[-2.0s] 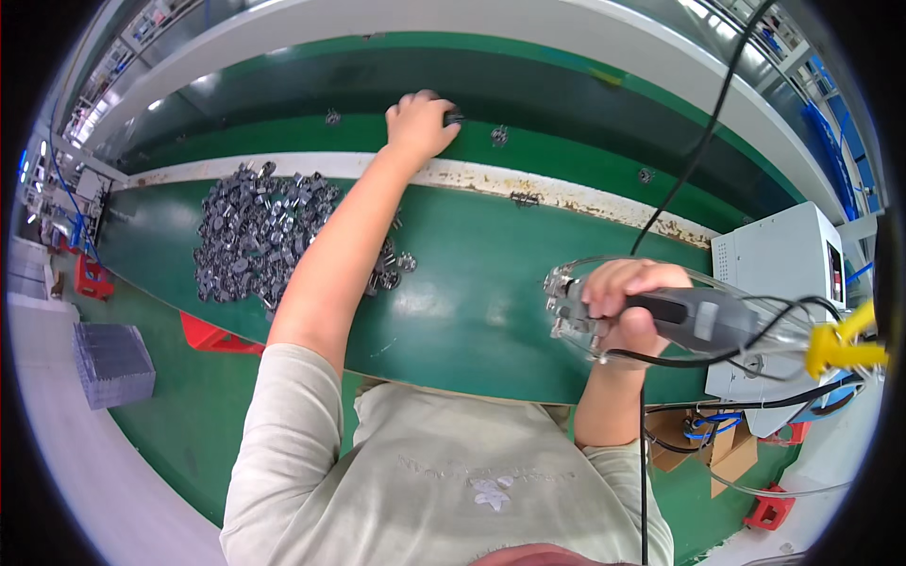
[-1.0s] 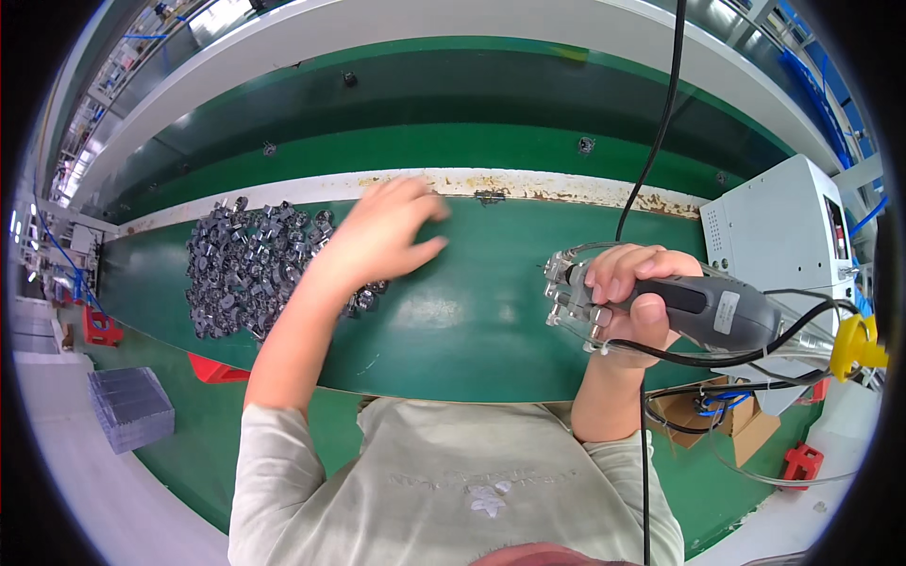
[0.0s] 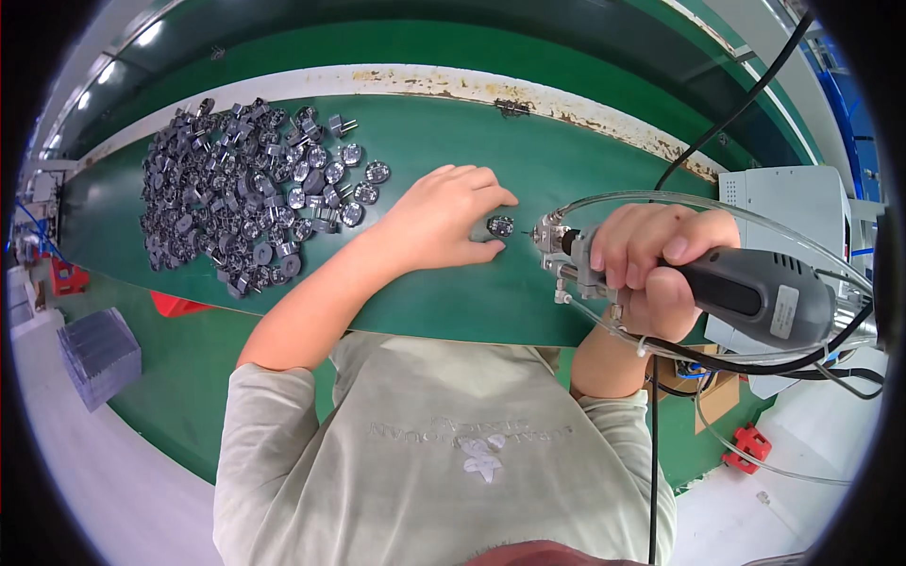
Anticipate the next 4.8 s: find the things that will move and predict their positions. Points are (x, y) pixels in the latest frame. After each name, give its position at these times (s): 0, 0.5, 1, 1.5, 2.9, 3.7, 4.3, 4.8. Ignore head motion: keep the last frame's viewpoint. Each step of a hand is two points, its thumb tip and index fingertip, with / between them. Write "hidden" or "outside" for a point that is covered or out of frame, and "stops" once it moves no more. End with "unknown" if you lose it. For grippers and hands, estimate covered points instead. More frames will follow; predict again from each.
grey electric screwdriver: (736, 290) (713, 277) (710, 283) (684, 268) (701, 297) stops
right hand: (646, 302)/(680, 244) (619, 276)/(657, 230) (631, 287)/(656, 232) (564, 252)/(607, 233) (592, 313)/(630, 263) (606, 317)/(635, 264) (634, 318)/(636, 262) (643, 320)/(640, 263)

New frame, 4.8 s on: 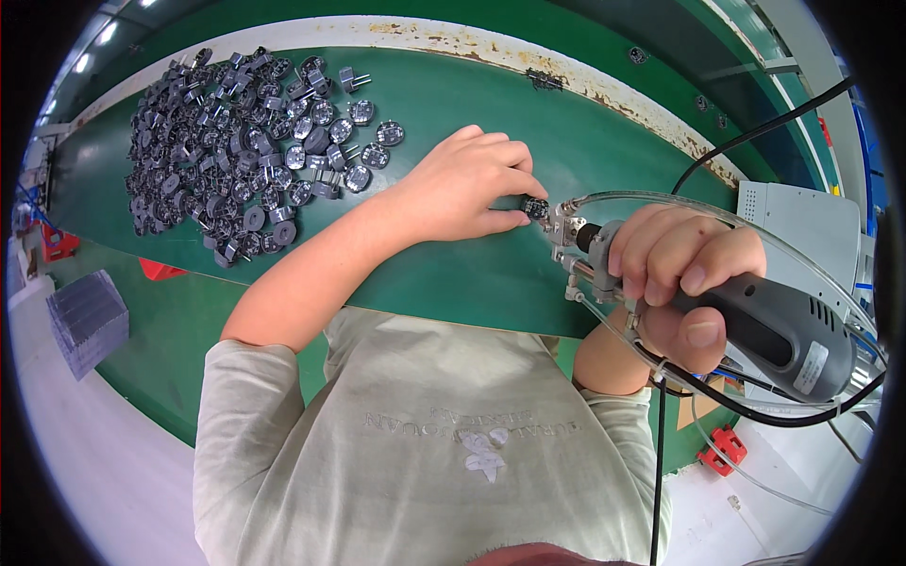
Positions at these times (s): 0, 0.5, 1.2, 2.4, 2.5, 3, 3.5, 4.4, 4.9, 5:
grey electric screwdriver: (759, 325) (756, 321) (722, 307) (787, 325) (775, 321) (798, 364) (770, 328) (722, 309) (778, 348) (774, 339)
small black plug insert: (535, 208) (534, 206) (541, 214) outside stops
small black plug insert: (637, 55) (637, 55) (637, 55) (604, 230) (592, 233) (548, 229) (552, 233) (549, 245) stops
left hand: (518, 221)/(535, 200) (519, 220)/(532, 197) (519, 218)/(528, 197) (515, 219)/(514, 189) (520, 232)/(520, 203) (518, 229)/(522, 203) (520, 230)/(519, 202) (522, 230)/(517, 205) (513, 226)/(527, 201) (512, 225)/(527, 202)
right hand: (697, 343)/(698, 280) (692, 343)/(693, 276) (579, 287)/(639, 264) (697, 283)/(733, 266) (699, 309)/(718, 263) (702, 385)/(771, 312) (704, 303)/(753, 271) (588, 269)/(666, 246) (719, 339)/(761, 287) (708, 325)/(751, 275)

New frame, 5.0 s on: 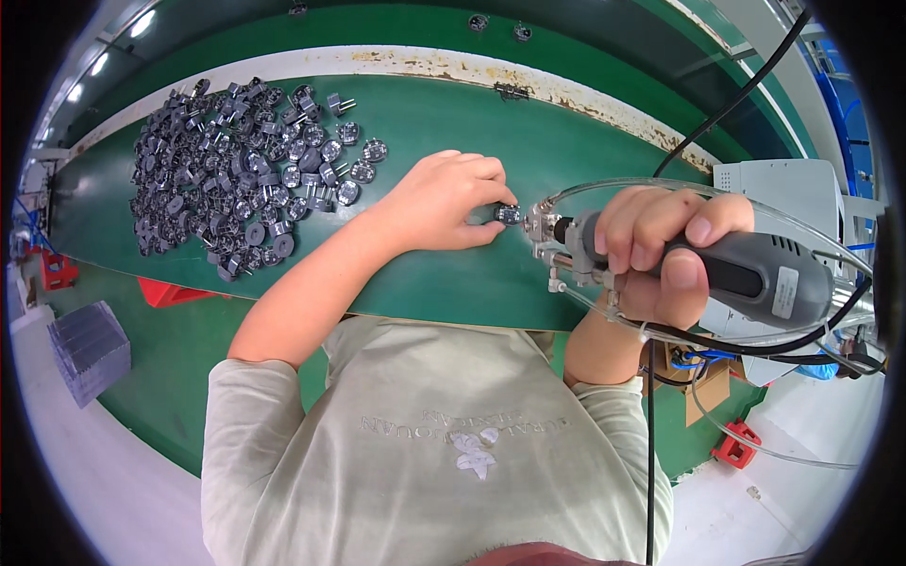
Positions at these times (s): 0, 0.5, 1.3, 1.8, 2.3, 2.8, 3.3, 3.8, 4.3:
grey electric screwdriver: (739, 273) (718, 271) (714, 274) (675, 287) (732, 252) (764, 282) (760, 275) (750, 271) (753, 277)
small black plug insert: (507, 214) (505, 209) (498, 204) (514, 217) (506, 77) outside stops
small black plug insert: (477, 23) (477, 23) (477, 23) (477, 23) (491, 53) (500, 76) (512, 214) stops
small black plug insert: (521, 31) (521, 31) (521, 31) (521, 31) (521, 31) (521, 31) (420, 24) (381, 26) (442, 207)
left hand: (494, 228)/(506, 205) (495, 226)/(507, 206) (496, 227)/(508, 207) (498, 229)/(505, 209) (453, 25)/outside (479, 99)/(488, 68) (447, 63)/(462, 30) (384, 31)/(375, 24) (444, 209)/(472, 167)
right hand: (666, 268)/(706, 222) (654, 274)/(677, 221) (636, 292)/(678, 228) (551, 300)/(614, 245) (656, 237)/(698, 207) (712, 282)/(737, 230) (717, 278)/(735, 222) (690, 269)/(718, 215) (704, 293)/(718, 223)

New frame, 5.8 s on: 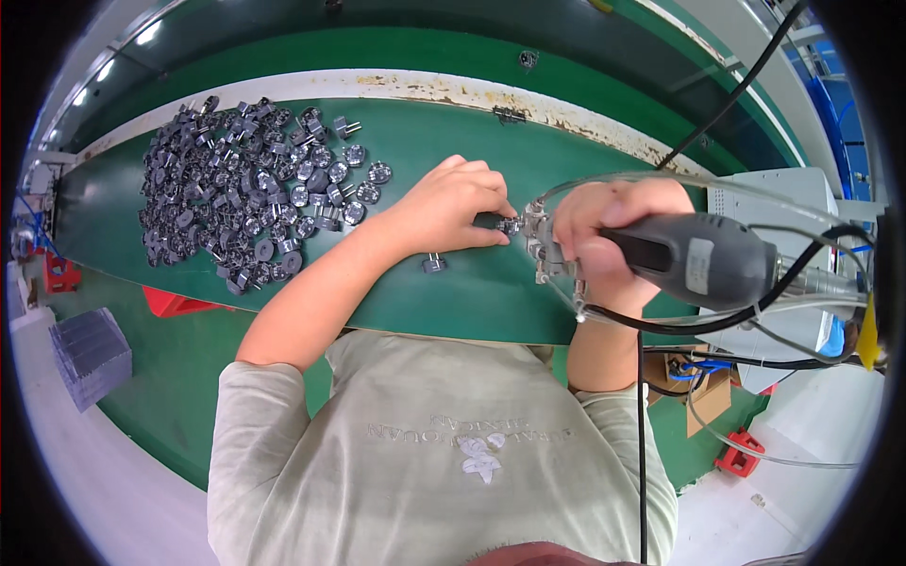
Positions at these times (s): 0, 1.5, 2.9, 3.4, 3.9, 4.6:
grey electric screwdriver: (677, 256) (742, 304) (715, 277) (697, 272) (750, 319) (697, 287)
small black plug insert: (510, 225) (515, 217) (452, 14) (452, 14) (452, 14) hidden
small black plug insert: (527, 59) (527, 59) (519, 222) (513, 221) (511, 227) (505, 226)
left hand: (496, 241)/(505, 219) (490, 224)/(499, 205) (497, 246)/(501, 222) stops
right hand: (576, 247)/(617, 209) (696, 332)/(696, 253) (639, 276)/(675, 236) (605, 260)/(648, 229) (695, 354)/(729, 282) (624, 306)/(653, 244)

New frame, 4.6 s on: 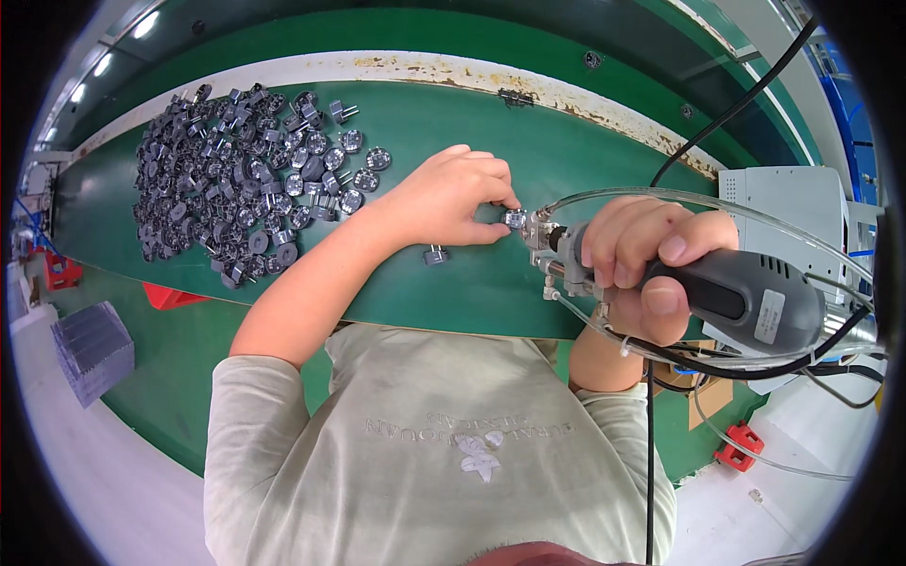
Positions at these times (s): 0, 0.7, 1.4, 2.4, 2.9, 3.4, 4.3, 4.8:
grey electric screwdriver: (722, 294) (715, 299) (786, 340) (761, 258) (751, 271) (735, 264) (776, 308) (724, 283)
small black plug insert: (515, 219) (511, 216) (532, 104) outside stops
small black plug insert: (592, 59) (592, 59) (592, 59) (519, 211) (526, 212) (524, 215) (498, 228) (505, 225)
left hand: (501, 231)/(507, 211) (500, 232)/(509, 211) (482, 119)/(484, 100) (515, 223)/(509, 195) (495, 227)/(511, 201) (497, 231)/(509, 208) stops
right hand: (644, 313)/(675, 243) (619, 319)/(663, 251) (727, 381)/(751, 283) (737, 249)/(739, 210) (681, 272)/(707, 228) (662, 262)/(689, 220) (706, 325)/(732, 256) (654, 286)/(674, 238)

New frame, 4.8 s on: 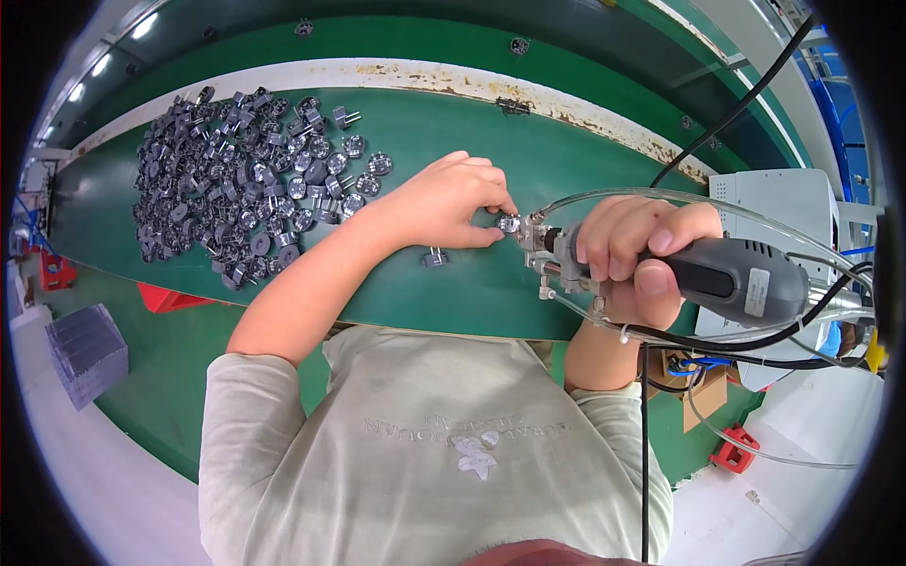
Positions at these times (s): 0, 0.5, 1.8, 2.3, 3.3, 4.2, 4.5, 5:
grey electric screwdriver: (712, 275) (710, 284) (713, 274) (715, 273) hidden (693, 273) (680, 278) (733, 269)
small black plug insert: (508, 224) (509, 224) (510, 228) (510, 228) (509, 228) (509, 227) (502, 224) (378, 16)
left hand: (496, 235)/(507, 216) (497, 234)/(508, 216) (496, 236)/(510, 220) (494, 236)/(512, 219) (495, 235)/(512, 218) (498, 236)/(507, 220) (495, 239)/(505, 222) (380, 29)/(354, 9)
right hand: (646, 280)/(665, 235) (634, 297)/(663, 245) (638, 298)/(669, 239) (658, 298)/(665, 240) unknown

